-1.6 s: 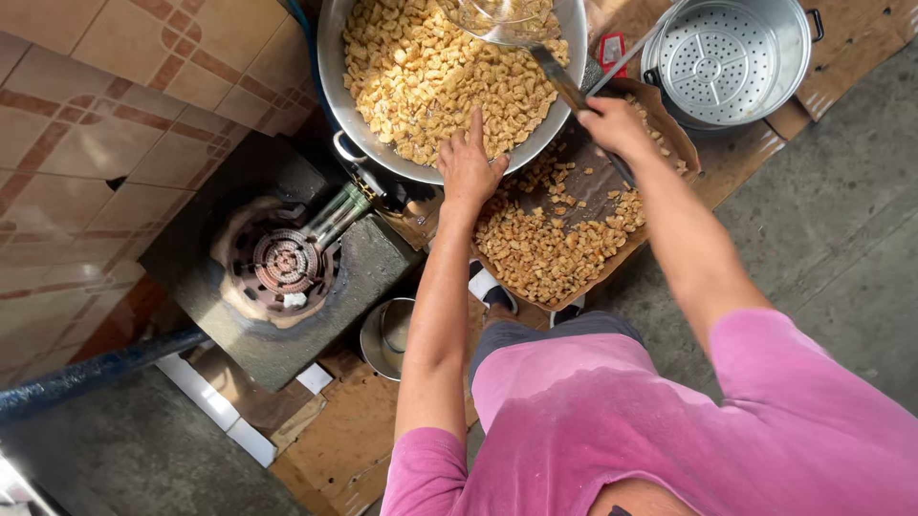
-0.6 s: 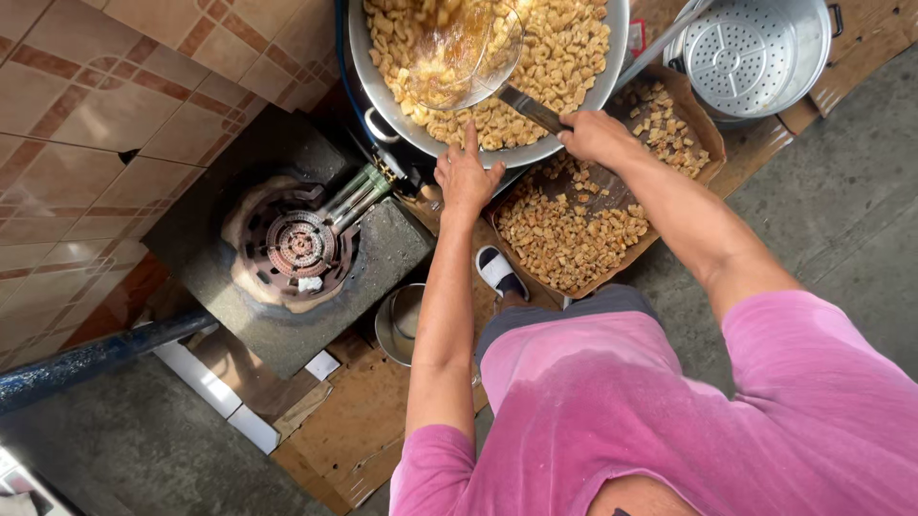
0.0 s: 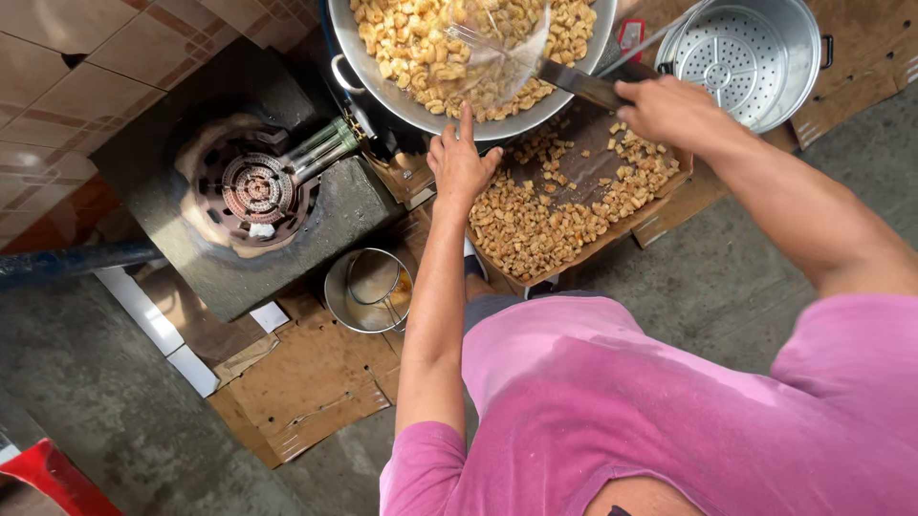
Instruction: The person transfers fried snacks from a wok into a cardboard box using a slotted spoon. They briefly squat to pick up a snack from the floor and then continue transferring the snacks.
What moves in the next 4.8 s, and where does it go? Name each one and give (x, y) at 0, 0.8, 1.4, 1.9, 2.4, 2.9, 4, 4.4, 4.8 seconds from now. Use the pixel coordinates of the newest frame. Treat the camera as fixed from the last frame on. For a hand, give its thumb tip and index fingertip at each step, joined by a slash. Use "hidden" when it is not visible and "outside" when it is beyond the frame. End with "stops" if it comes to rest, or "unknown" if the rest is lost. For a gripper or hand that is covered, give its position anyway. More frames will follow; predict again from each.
long-handled wire skimmer: (542, 67) (573, 63) (582, 37) (546, 59) (533, 63) outside (556, 44) (557, 31) (616, 45)
left hand: (499, 156)/(464, 105) (551, 171)/(517, 122) (525, 151)/(498, 96) (506, 129)/(474, 71) (505, 133)/(462, 80) (518, 139)/(480, 82) (528, 144)/(487, 96) (536, 152)/(493, 105) (533, 164)/(497, 112)
right hand: (624, 116)/(621, 91) (613, 153)/(615, 139) (587, 116)/(597, 105) (574, 148)/(577, 137) (580, 132)/(584, 135) (664, 16)/(678, 6) (630, 100)/(631, 95) (619, 104)/(625, 91) (619, 158)/(631, 131)

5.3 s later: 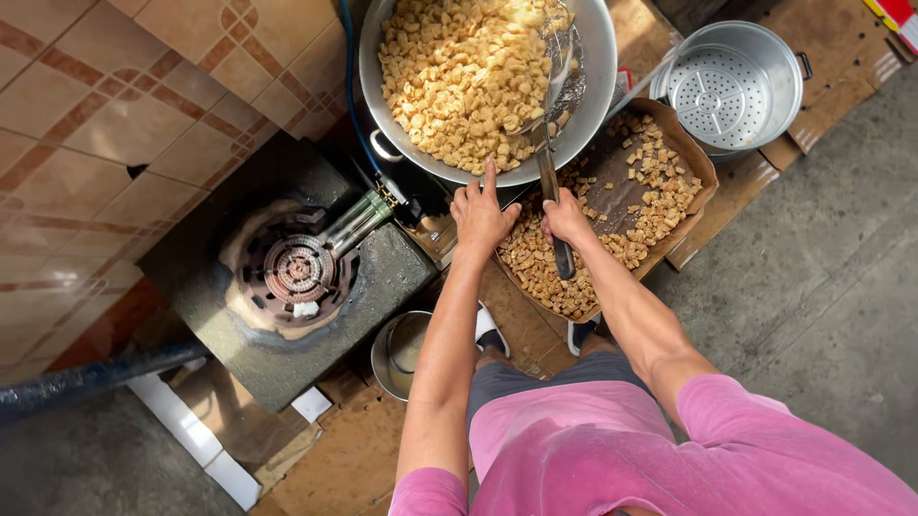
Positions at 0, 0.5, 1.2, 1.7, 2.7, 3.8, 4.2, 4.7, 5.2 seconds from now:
long-handled wire skimmer: (544, 136) (516, 117) (598, 96) (527, 181) (520, 143) (568, 90) (597, 88) (557, 86) outside
left hand: (519, 209)/(488, 159) (507, 205)/(478, 152) (534, 222)/(502, 175) (510, 223)/(485, 169) (499, 201)/(471, 148) (549, 191)/(511, 151) (546, 191)/(509, 148) (540, 174)/(500, 133) (524, 166)/(482, 122)
right hand: (546, 201)/(549, 196) (545, 210)/(547, 198) (621, 195)/(632, 169) (492, 237)/(507, 224) (544, 230)/(549, 214) (620, 143)/(621, 132) (674, 164)/(668, 143) (617, 122)/(614, 113) outside

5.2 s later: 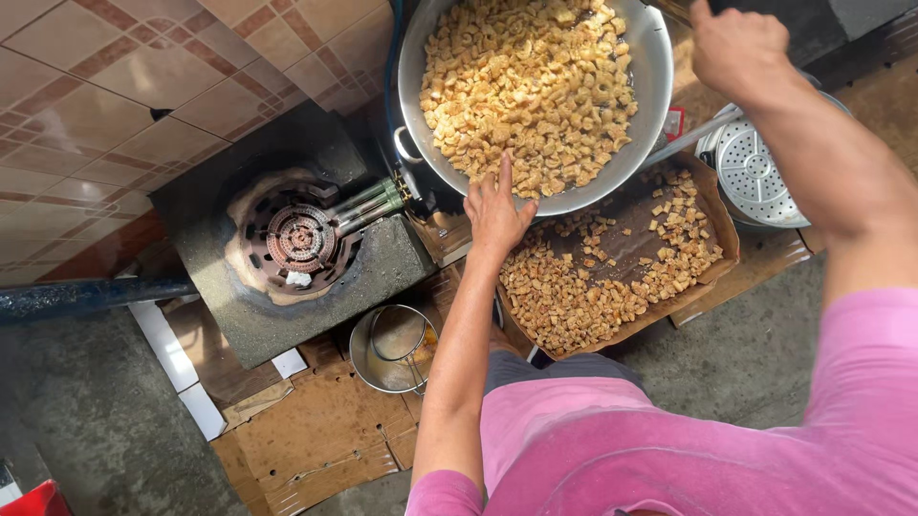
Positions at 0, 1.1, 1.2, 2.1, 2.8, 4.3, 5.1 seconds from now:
long-handled wire skimmer: (671, 9) (602, 136) (593, 125) (574, 144) (522, 128) (523, 178) (539, 190)
left hand: (535, 206)/(503, 152) (560, 237)/(527, 190) (563, 242)/(531, 196) (532, 254)/(514, 198) (495, 220)/(480, 158) (486, 231)/(472, 169) (510, 243)/(487, 187)
right hand: (710, 43)/(704, 16) (654, 191)/(654, 184) (640, 181)/(644, 171) (557, 217)/(563, 208) (526, 233)/(541, 209) (491, 246)/(497, 238) (552, 272)/(569, 247)

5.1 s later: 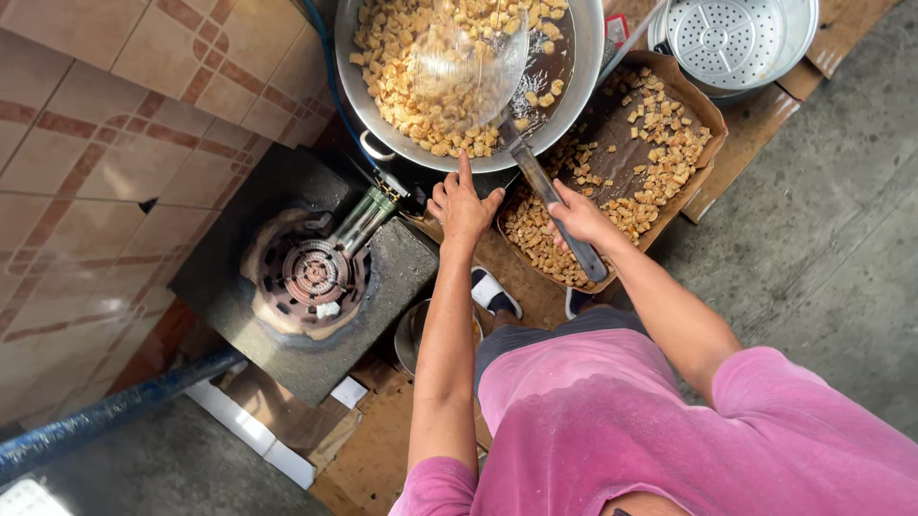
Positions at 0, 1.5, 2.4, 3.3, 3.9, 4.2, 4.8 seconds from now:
long-handled wire skimmer: (509, 135) (568, 118) (567, 44) (494, 74) (504, 99) (530, 118) (560, 101)
left hand: (503, 196)/(461, 152) (582, 175)/(537, 136) (538, 137)/(502, 87) (479, 148)/(434, 106) (511, 172)/(466, 135) (524, 172)/(479, 137) (543, 170)/(497, 132)
right hand: (551, 205)/(558, 177) (643, 169)/(639, 146) (606, 102)/(609, 85) (557, 115)/(556, 97) (583, 138)/(577, 119) (609, 145)/(602, 124) (643, 132)/(631, 110)

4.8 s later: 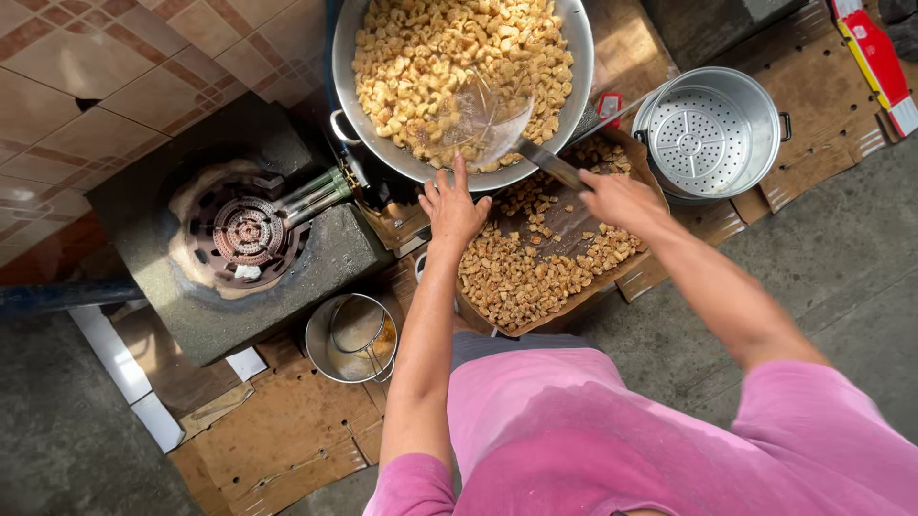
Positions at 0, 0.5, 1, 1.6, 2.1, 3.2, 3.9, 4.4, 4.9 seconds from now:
long-handled wire skimmer: (522, 145) (568, 125) (507, 75) (477, 89) (490, 130) (564, 159) (528, 83) (483, 80) (462, 109)
left hand: (488, 202)/(456, 153) (506, 196)/(481, 143) (476, 159)/(456, 99) (434, 159)/(410, 103) (447, 172)/(424, 117) (517, 202)/(489, 149) (487, 172)/(466, 113) (441, 165)/(420, 106) (438, 181)/(415, 125)
right hand: (585, 200)/(583, 176) (602, 202)/(610, 182) (541, 145)/(551, 131) (521, 158)/(526, 141) (546, 191)/(547, 170) (614, 219)/(619, 200) (554, 146)/(564, 135) (515, 150)/(523, 138) (510, 179)/(518, 164)

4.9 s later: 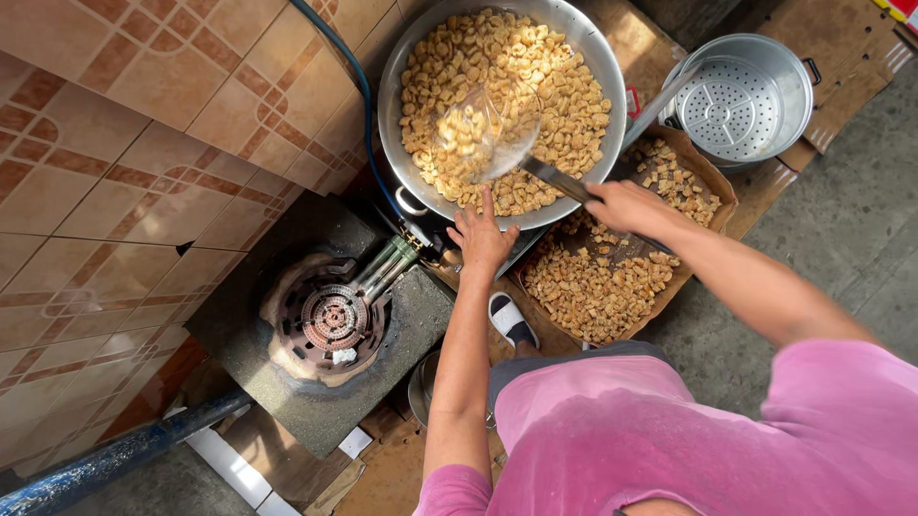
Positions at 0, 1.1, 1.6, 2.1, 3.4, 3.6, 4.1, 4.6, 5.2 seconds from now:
long-handled wire skimmer: (525, 161) (596, 177) (572, 180) (633, 114) (537, 180) (555, 171) (625, 101) (581, 152) (565, 174)
left hand: (519, 231)/(484, 187) (582, 241)/(539, 201) (649, 258)/(587, 237) (705, 238)/(663, 206) (608, 287)/(561, 263) (633, 274)/(583, 255) (708, 206)/(667, 191) (661, 245)/(627, 220) (656, 268)/(605, 248)
right hand: (592, 211)/(591, 194) (663, 206)/(652, 187) (610, 231)/(614, 230) (654, 181)/(662, 169) (556, 241)/(561, 244) (575, 232)/(582, 235) (647, 166)/(658, 157) (605, 205)/(614, 197) (592, 232)/(598, 233)

